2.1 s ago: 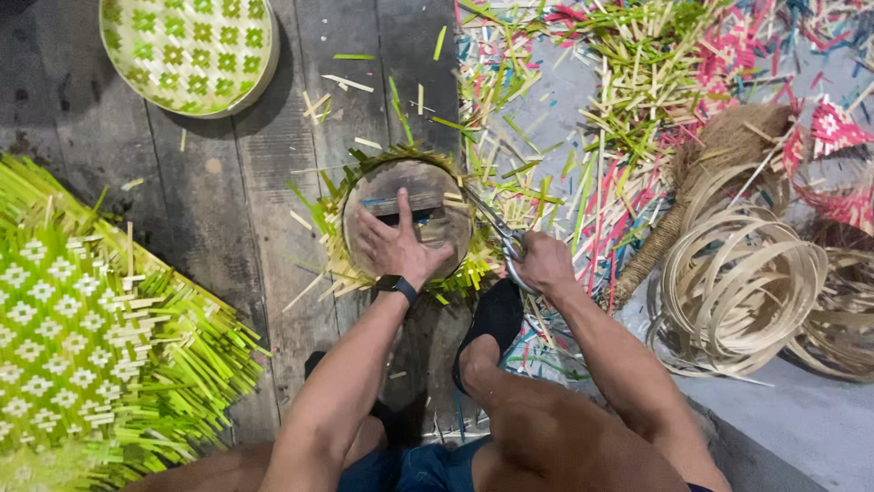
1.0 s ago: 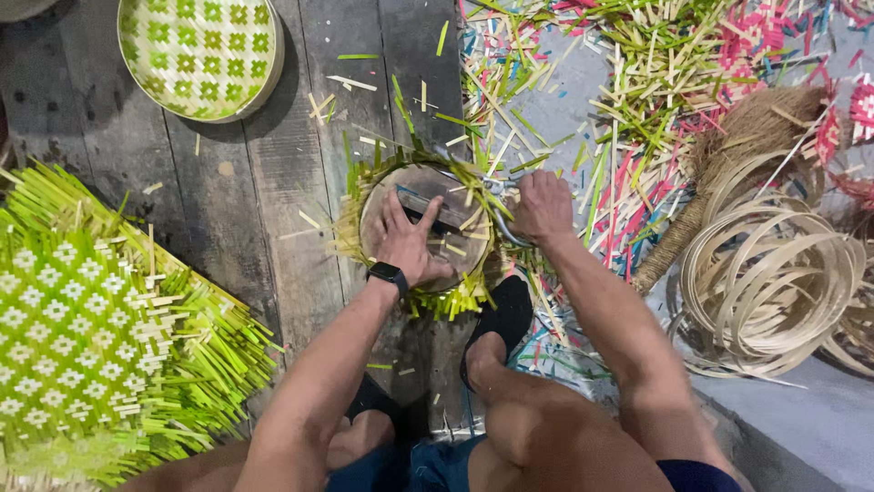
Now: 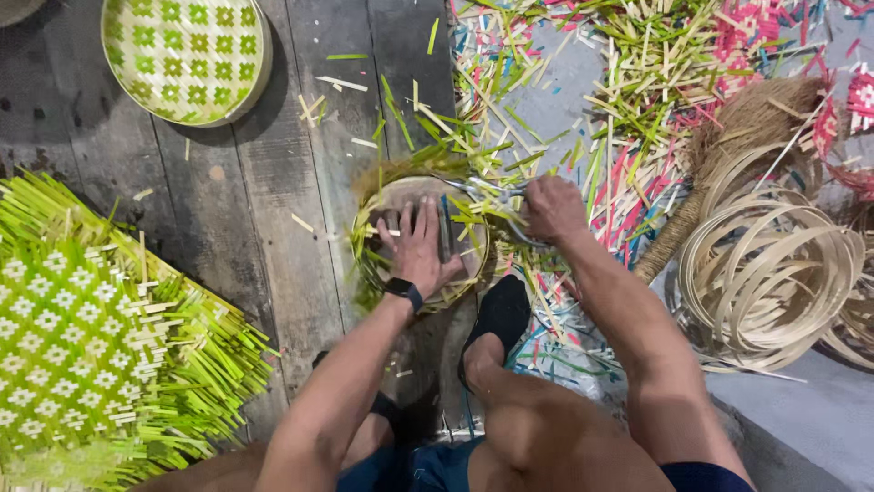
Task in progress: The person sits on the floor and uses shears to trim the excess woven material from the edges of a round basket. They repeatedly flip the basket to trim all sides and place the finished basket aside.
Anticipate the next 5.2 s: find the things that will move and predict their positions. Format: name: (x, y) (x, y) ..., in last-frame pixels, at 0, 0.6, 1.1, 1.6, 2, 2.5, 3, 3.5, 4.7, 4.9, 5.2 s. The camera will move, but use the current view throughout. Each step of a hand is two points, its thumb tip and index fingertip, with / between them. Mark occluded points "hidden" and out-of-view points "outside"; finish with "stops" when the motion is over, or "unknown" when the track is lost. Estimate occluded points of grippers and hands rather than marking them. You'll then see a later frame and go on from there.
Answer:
metal shears: (503, 202) (508, 202) (502, 201) (511, 202) (503, 196) (496, 206) (513, 209) (510, 206) (485, 208) (490, 212) (481, 207)
round wooden mold: (423, 238) (429, 241) (419, 247) (411, 241) (407, 245) (413, 248) (409, 244) (410, 246) (417, 251) stops
round green woven basket: (423, 239) (429, 242) (419, 247) (411, 241) (407, 245) (413, 248) (409, 244) (410, 246) (417, 251) stops
left hand: (460, 262)/(431, 198) (454, 276)/(449, 210) (440, 289)/(460, 220) (465, 275)/(409, 217) (425, 280)/(438, 251) (411, 291)/(433, 268) (451, 283)/(420, 212) (460, 263)/(414, 208) (434, 295)/(440, 226) (417, 308)/(447, 241) (415, 306)/(446, 241)
right hand: (530, 203)/(537, 191) (521, 205)/(537, 191) (514, 204)/(528, 182) (540, 200)/(542, 185) (525, 197)/(529, 186) (515, 205)/(525, 189) (518, 198)/(530, 187) (521, 200)/(534, 189) (515, 212)/(514, 190) (533, 226)/(536, 217) (512, 214)/(513, 206)

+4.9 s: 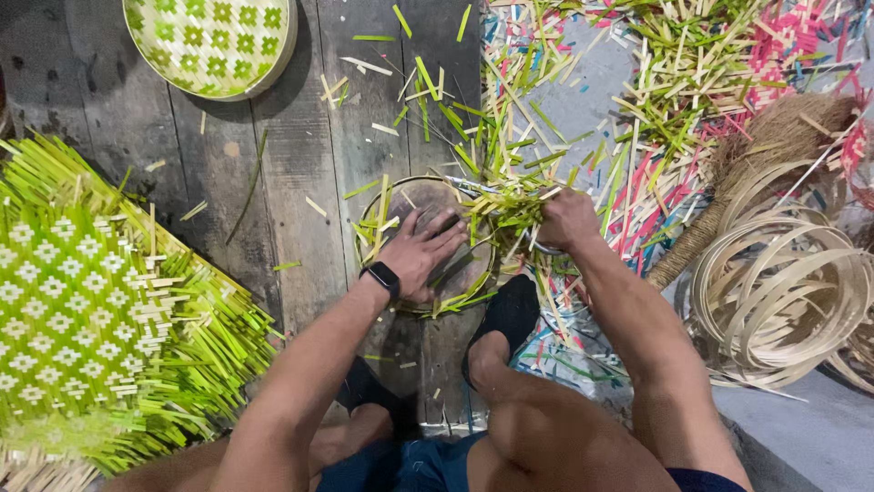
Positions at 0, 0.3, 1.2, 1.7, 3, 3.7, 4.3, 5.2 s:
metal shears: (505, 208) (498, 203) (597, 197) stops
round wooden mold: (426, 245) (425, 245) (429, 252) (431, 245) (439, 241) (436, 213) (472, 188) (472, 205)
round green woven basket: (426, 245) (425, 245) (432, 251) (433, 245) (433, 244) (433, 218) (446, 182) (397, 205)
left hand: (427, 301)/(463, 235) (426, 299)/(462, 235) (457, 186)/(443, 181) (377, 204)/(354, 215) (378, 253)/(365, 267) (417, 277)/(416, 276) (416, 230)/(401, 188) (298, 181)/(320, 191)
right hand: (549, 224)/(552, 216) (529, 212)/(531, 204) (483, 238)/(491, 240) (501, 253)/(511, 252) (496, 258)/(498, 257) (477, 251)/(492, 236) (446, 222)/(468, 182) (510, 246)/(515, 257)

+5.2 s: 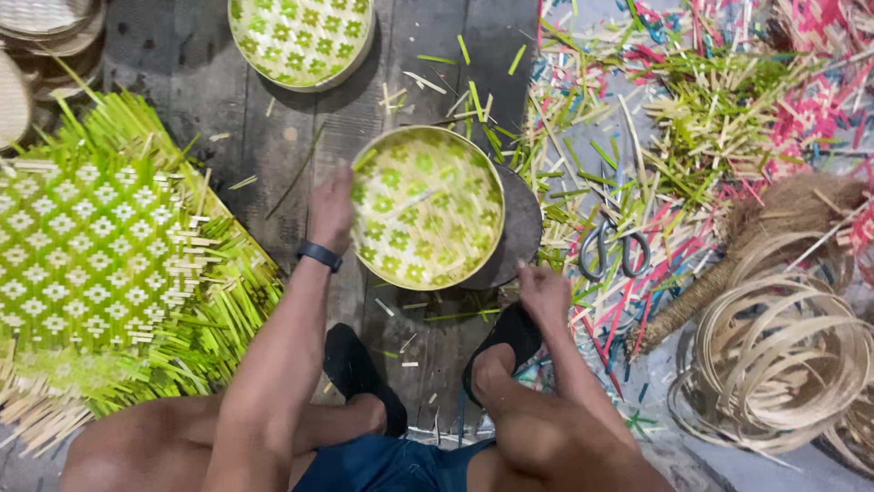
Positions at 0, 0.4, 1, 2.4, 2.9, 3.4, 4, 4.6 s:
round green woven basket: (426, 208) (481, 235) (479, 232) (459, 216) (296, 0) (306, 7) outside outside
left hand: (343, 169)/(358, 183) (415, 182)/(424, 183) (417, 234)/(414, 216) (470, 307)/(484, 275) (312, 94)/(321, 80) (319, 77)/(324, 72) (231, 235)/(145, 228) (174, 243)/(166, 247)
right hand: (524, 264)/(526, 276) (487, 236)/(487, 221) (486, 231)/(487, 221) (558, 270)/(553, 268) (528, 295)/(528, 289) stops

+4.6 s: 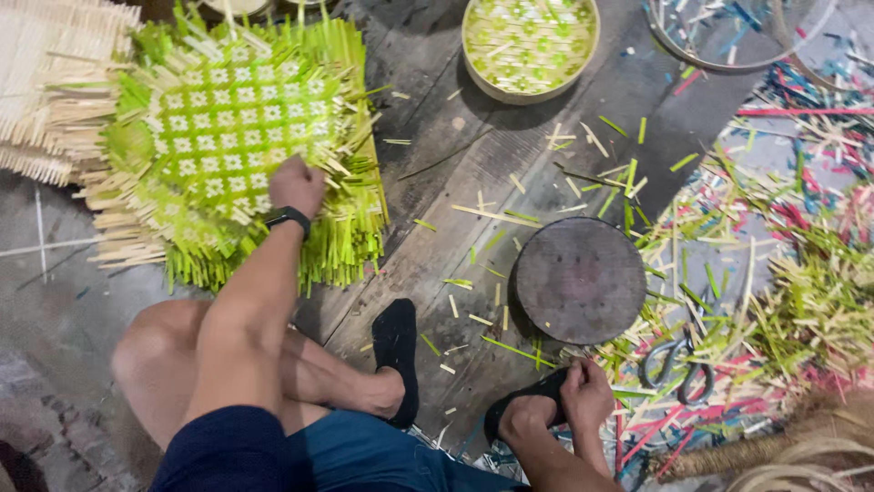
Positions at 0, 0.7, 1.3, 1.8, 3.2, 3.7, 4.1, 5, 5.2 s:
green flower-patterned woven mat: (243, 126) (251, 129) (296, 76) (472, 115) (541, 246) (546, 241) (585, 265) (601, 283) (601, 283)
thin bamboo hoop: hidden hidden hidden hidden hidden hidden outside (678, 314) (657, 251)
left hand: (315, 166)/(306, 166) (262, 201)/(256, 219) (296, 104)/(258, 88) (390, 165)/(394, 150) (482, 247)/(467, 221) (489, 250)/(469, 217) (523, 230)/(494, 196) (583, 210)/(591, 231) (554, 166)/(570, 185)
right hand: (575, 365)/(577, 361) (575, 364)/(576, 360) (591, 357)/(588, 354) (698, 358)/(670, 334) (664, 349)/(687, 351) outside outside outside/(836, 348) (770, 347)/(838, 327)

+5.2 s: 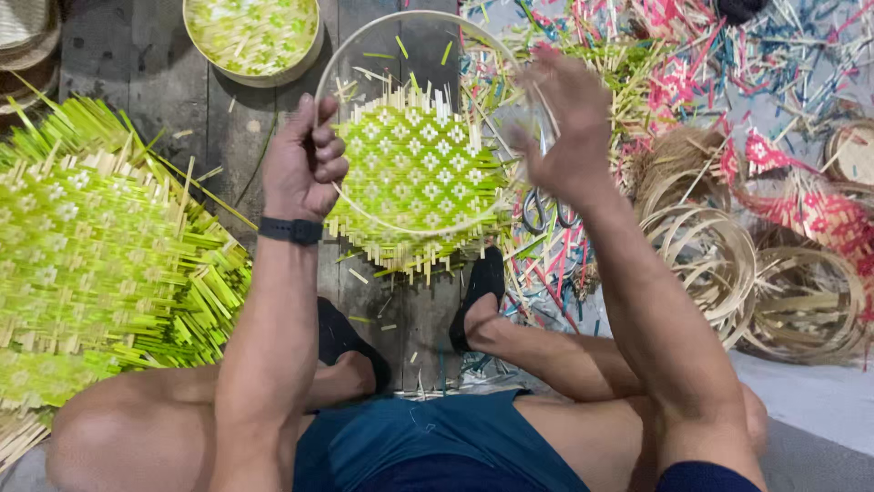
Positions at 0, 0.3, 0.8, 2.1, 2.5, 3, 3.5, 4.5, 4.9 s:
thin bamboo hoop: (426, 123) (399, 187) (460, 263) (440, 200) (423, 157) (410, 158) (413, 189) (414, 192) (415, 196)
left hand: (304, 103)/(331, 111) (354, 129)/(356, 123) (423, 124)/(418, 197) (357, 131)/(345, 152) (321, 124)/(323, 154) (320, 156)/(334, 160) (347, 183)/(344, 182) (355, 193)/(349, 194) (355, 196)/(348, 194)
right hand: (514, 131)/(529, 86) (444, 214)/(438, 181) (432, 205)/(434, 190) (514, 130)/(515, 169) (530, 123)/(521, 167) (487, 165)/(487, 150) (473, 189)/(472, 176) (475, 186)/(477, 180) (481, 194)/(484, 191)

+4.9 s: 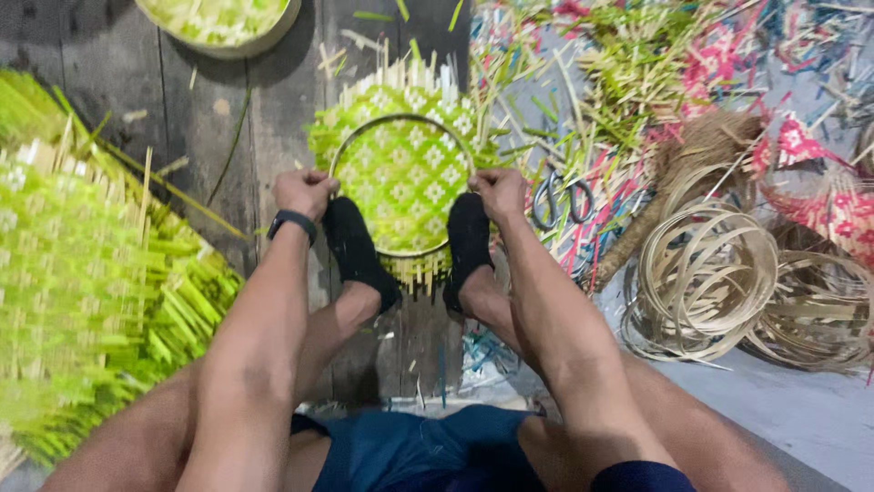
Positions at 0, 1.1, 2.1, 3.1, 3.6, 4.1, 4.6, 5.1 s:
metal shears: (560, 191) (560, 191) (560, 191) (560, 191) (560, 191) (560, 191) (560, 191) (556, 209)
round wooden mold: hidden hidden hidden hidden hidden hidden (422, 183) (406, 219)
green flower-patterned woven mat: (402, 175) (431, 168) (429, 183) (414, 191) (415, 199) (405, 193) (439, 179) (412, 213)
thin bamboo hoop: (402, 184) (429, 185) (422, 191) (412, 197) (414, 201) (403, 197) (426, 188) (407, 219)
left hand: (333, 183)/(325, 181) (422, 110)/(421, 98) (419, 117)/(411, 118) (408, 112)/(397, 123) (365, 138)/(361, 153) (379, 134)/(334, 142) (396, 229)/(406, 205) (407, 280)/(433, 193)
right hand: (477, 183)/(480, 178) (407, 253)/(397, 208) (436, 112)/(436, 106) (448, 110)/(454, 116) (378, 116)/(397, 124) (447, 123)/(454, 106) (615, 208)/(611, 221) (549, 240)/(578, 223)

